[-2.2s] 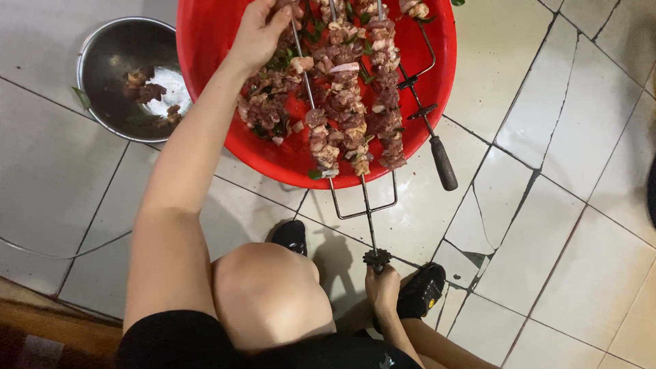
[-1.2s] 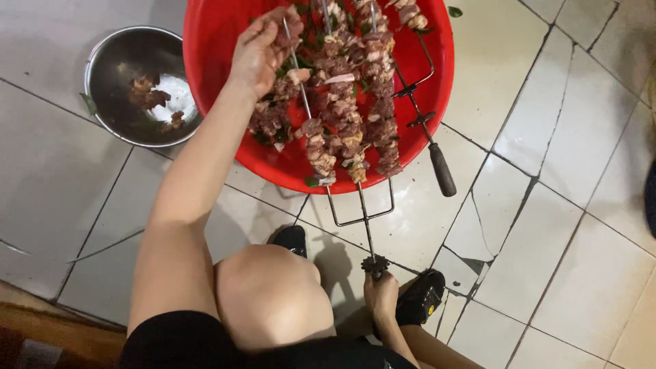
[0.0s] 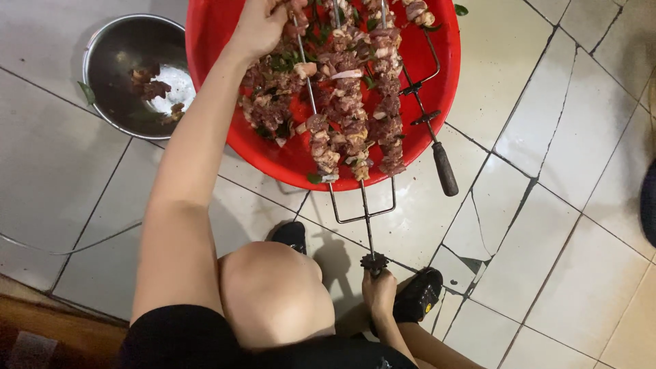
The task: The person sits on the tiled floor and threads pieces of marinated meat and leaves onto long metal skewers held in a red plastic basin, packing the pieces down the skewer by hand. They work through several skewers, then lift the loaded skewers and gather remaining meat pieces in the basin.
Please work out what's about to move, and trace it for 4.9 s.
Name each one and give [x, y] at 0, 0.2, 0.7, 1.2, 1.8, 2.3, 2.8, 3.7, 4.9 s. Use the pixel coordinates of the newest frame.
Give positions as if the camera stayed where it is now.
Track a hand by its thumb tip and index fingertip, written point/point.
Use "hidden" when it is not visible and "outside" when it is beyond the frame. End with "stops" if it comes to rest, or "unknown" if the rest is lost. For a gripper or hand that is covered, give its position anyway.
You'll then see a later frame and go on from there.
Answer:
pink marinated meat chunk: [295, 16] [299, 22] [301, 57] [300, 60] [298, 60] [300, 62] [297, 64] [300, 64] [305, 84]
left hand: [290, 3]/[297, 7] [286, 8]/[304, 12] [280, 6]/[292, 0] [284, 35]/[290, 31] [285, 2]/outside [262, 22]/[267, 22] [250, 58]/[258, 50] [288, 1]/outside [276, 63]/[283, 48]

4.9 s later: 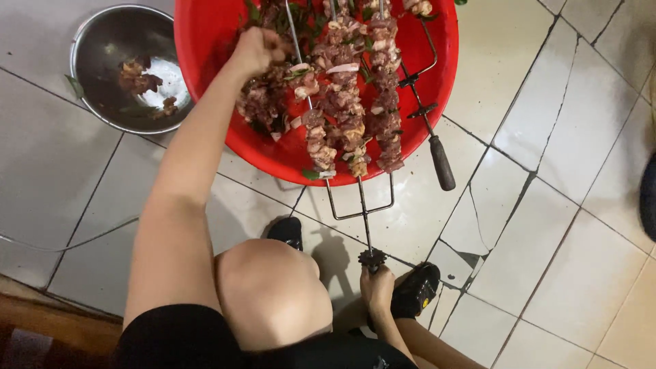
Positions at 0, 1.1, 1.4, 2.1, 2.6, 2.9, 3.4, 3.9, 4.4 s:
pink marinated meat chunk: [301, 78] [297, 88] [294, 94] hidden hidden hidden hidden hidden hidden
small dark meat piece: [279, 49] [280, 17] [284, 39] [313, 103] [310, 102] [312, 102] [311, 102] hidden hidden
marbled meat piece: hidden hidden hidden hidden [281, 32] [275, 6] [277, 8] [293, 6] [297, 43]
left hand: [270, 57]/[278, 41] [268, 14]/[284, 8] [272, 42]/[290, 39] [324, 83]/[322, 89] [279, 36]/[284, 27] outside [273, 8]/outside [285, 1]/outside [290, 68]/[297, 65]

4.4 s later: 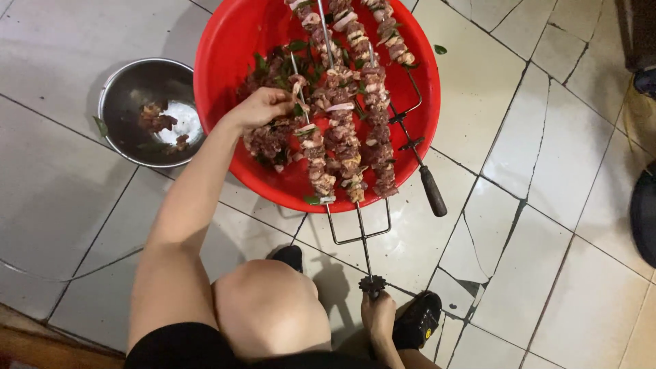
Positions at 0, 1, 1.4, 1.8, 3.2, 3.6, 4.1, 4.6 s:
three-pronged metal skewer with gear handle: [350, 162] [350, 163] [355, 156] [349, 147] [363, 163] [359, 164] stops
pale fatty meat chunk: hidden hidden hidden hidden [289, 103] [292, 66] [303, 51] [297, 55]
left hand: [291, 108]/[297, 105] [291, 79]/[305, 75] [307, 92]/[327, 108] [298, 100]/[308, 113] [290, 92]/[292, 89] [290, 63]/[298, 57] [299, 48]/[307, 38] [299, 56]/[302, 48]
right hand: [366, 292]/[370, 301] [368, 289]/[372, 297] [366, 285]/[372, 296] [367, 276]/[373, 286] [370, 290]/[376, 299] stops

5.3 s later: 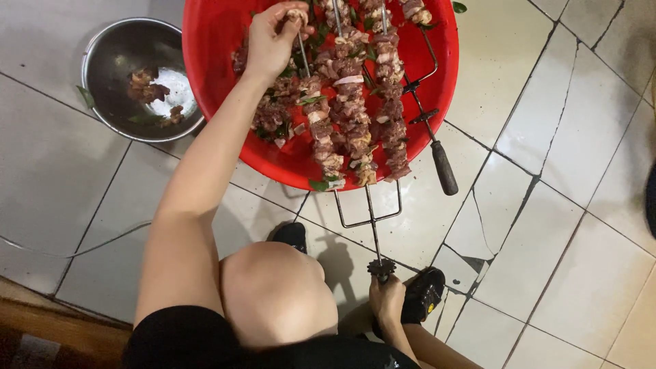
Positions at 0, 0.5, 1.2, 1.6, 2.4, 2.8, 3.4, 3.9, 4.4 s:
three-pronged metal skewer with gear handle: [359, 141] [350, 145] [348, 147] [341, 138] [368, 143] [360, 137] stops
pale fatty meat chunk: [296, 18] [290, 30] [277, 29] [243, 10] [320, 86] [314, 81] stops
green leaf: hidden hidden hidden hidden hidden [302, 4] [315, 64] hidden hidden
reddish meat piece: hidden hidden hidden hidden hidden hidden hidden [287, 48] [302, 17]
left hand: [295, 17]/[305, 6] [287, 29]/[292, 17] [268, 9]/[277, 27] outside/[245, 8] [291, 65]/[291, 59] [292, 7]/outside [289, 63]/[298, 48] [287, 51]/[292, 51] [298, 12]/[309, 10]

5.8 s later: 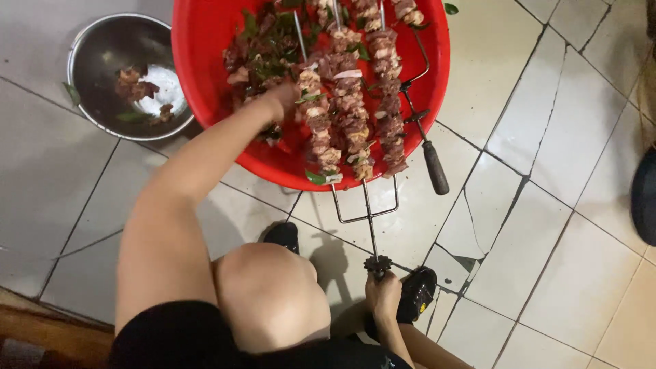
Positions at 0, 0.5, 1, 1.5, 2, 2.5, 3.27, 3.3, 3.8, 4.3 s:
three-pronged metal skewer with gear handle: [357, 136] [359, 135] [358, 135] [360, 134] [359, 135] [359, 135] [359, 135] [359, 135] [360, 128] [392, 123]
pale fatty meat chunk: [310, 82] [311, 79] [310, 81] [312, 78] [313, 80] [313, 79] [311, 81] [309, 81] [327, 70] [346, 58]
dark red meat piece: hidden hidden hidden [286, 78] [294, 12] [294, 28] [310, 56] [308, 58] [302, 44] hidden
left hand: [303, 106]/[306, 106] [291, 5]/[301, 6] [278, 57]/[297, 27] [292, 87]/[286, 85] [292, 9]/outside [289, 29]/[294, 5] [295, 58]/[314, 55] [295, 63]/[313, 57] [297, 49]/[315, 54] [334, 88]/[334, 67]

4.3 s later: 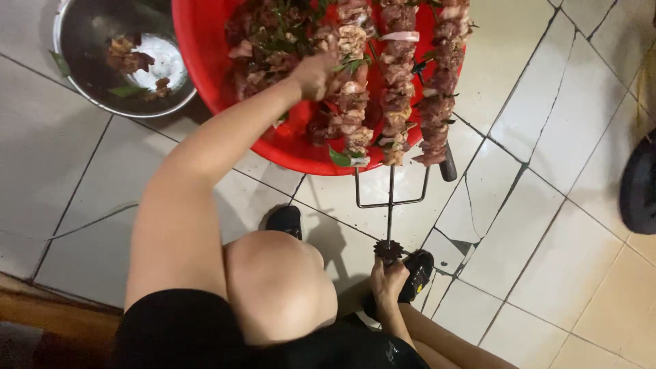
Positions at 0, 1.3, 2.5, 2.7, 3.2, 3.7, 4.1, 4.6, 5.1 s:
three-pronged metal skewer with gear handle: [397, 111] [351, 123] [349, 118] [346, 120] [347, 119] [347, 121] [345, 122] [343, 122] [342, 116]
pale fatty meat chunk: [352, 41] [303, 64] [299, 61] [294, 64] [295, 62] [297, 64] [294, 67] [292, 68] [291, 61]
red marinated meat chunk: hidden hidden hidden hidden outside [290, 6] [289, 5] outside [291, 18]
left hand: [339, 72]/[338, 50] [308, 42]/[318, 47] [282, 35]/outside [272, 43]/[287, 34] outside [283, 12]/[301, 5] outside outside outside/[299, 16]
right hand: [378, 253]/[384, 261] [366, 254]/[371, 262] [368, 254]/[371, 263] [368, 253]/[373, 261] [366, 253]/[371, 262] [364, 254]/[369, 262] [366, 255]/[371, 264] [371, 255]/[374, 260] [365, 251]/[370, 258]

